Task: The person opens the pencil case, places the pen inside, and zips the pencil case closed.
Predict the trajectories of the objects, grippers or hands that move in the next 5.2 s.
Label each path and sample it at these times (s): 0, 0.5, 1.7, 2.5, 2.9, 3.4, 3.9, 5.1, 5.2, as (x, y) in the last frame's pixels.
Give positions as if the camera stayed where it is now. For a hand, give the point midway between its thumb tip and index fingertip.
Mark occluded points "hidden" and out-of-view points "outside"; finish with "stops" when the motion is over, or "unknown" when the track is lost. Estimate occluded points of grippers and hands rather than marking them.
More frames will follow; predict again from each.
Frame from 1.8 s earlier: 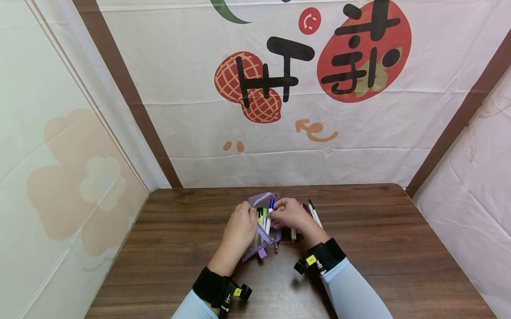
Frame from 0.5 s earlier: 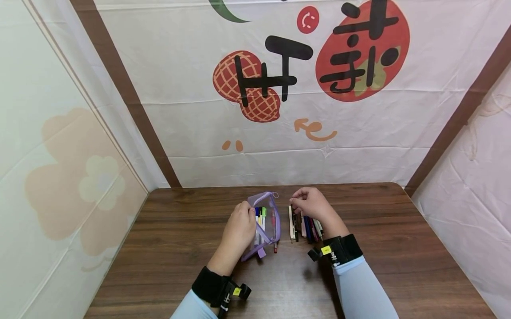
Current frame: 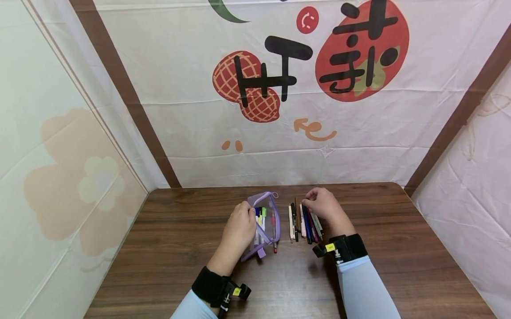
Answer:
white pen with black cap: (315, 217) (315, 217) (317, 216) (306, 202) (288, 202) (269, 216) (261, 224) hidden hidden
right hand: (294, 200) (301, 207) (303, 210) (296, 195) (279, 198) (259, 214) (255, 214) (298, 208) (298, 209)

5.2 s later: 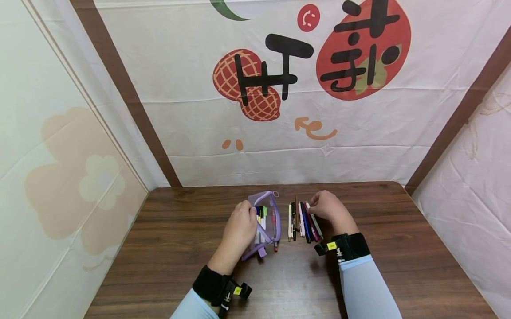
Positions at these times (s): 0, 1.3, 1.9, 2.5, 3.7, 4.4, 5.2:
pale green pen: (315, 221) (315, 220) (315, 219) (302, 203) (261, 219) hidden hidden
right hand: (299, 208) (301, 210) (302, 211) (293, 192) (249, 214) (275, 202) (300, 210)

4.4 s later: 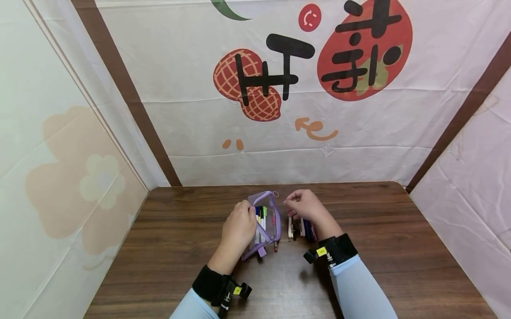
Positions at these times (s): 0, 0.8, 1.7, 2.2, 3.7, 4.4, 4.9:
magenta pen: (314, 230) (314, 230) (314, 222) (313, 220) (262, 217) hidden hidden
right hand: (275, 203) (300, 211) (299, 214) (301, 211) (251, 219) (268, 208) (288, 202)

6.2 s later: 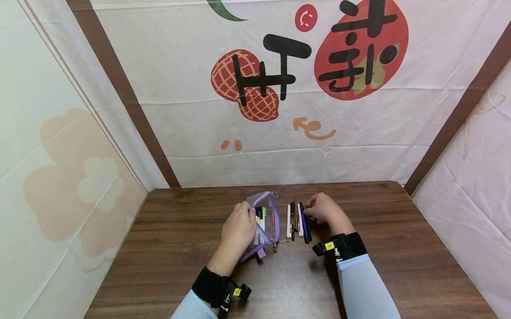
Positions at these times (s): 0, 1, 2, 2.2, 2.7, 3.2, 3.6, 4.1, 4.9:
blue pen: (305, 223) (308, 222) (268, 211) (263, 216) (257, 217) hidden hidden hidden hidden
right hand: (294, 209) (298, 211) (263, 203) (256, 207) (251, 213) (276, 202) (287, 201) (297, 204) (297, 213)

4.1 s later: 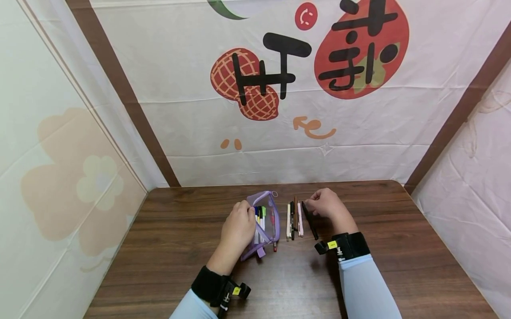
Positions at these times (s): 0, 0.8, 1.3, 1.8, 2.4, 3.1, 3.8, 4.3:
black pen: (311, 221) (310, 220) (311, 219) (309, 218) (304, 208) (270, 207) (255, 218) hidden
right hand: (297, 203) (297, 212) (296, 213) (297, 212) (295, 198) (267, 200) (249, 216) (272, 202)

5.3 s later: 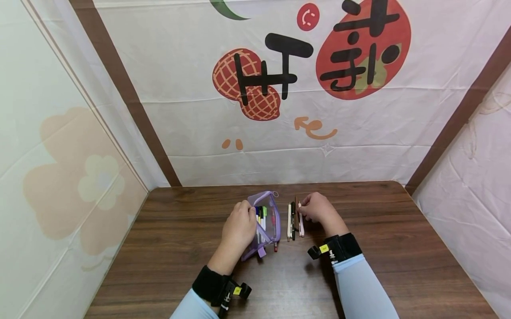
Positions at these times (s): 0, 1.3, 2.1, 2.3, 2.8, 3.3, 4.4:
pale pink pen: (301, 220) (304, 220) (295, 209) (287, 206) (268, 216) (258, 218) hidden
right hand: (289, 208) (290, 212) (284, 199) (279, 196) (260, 208) (253, 215) (285, 206)

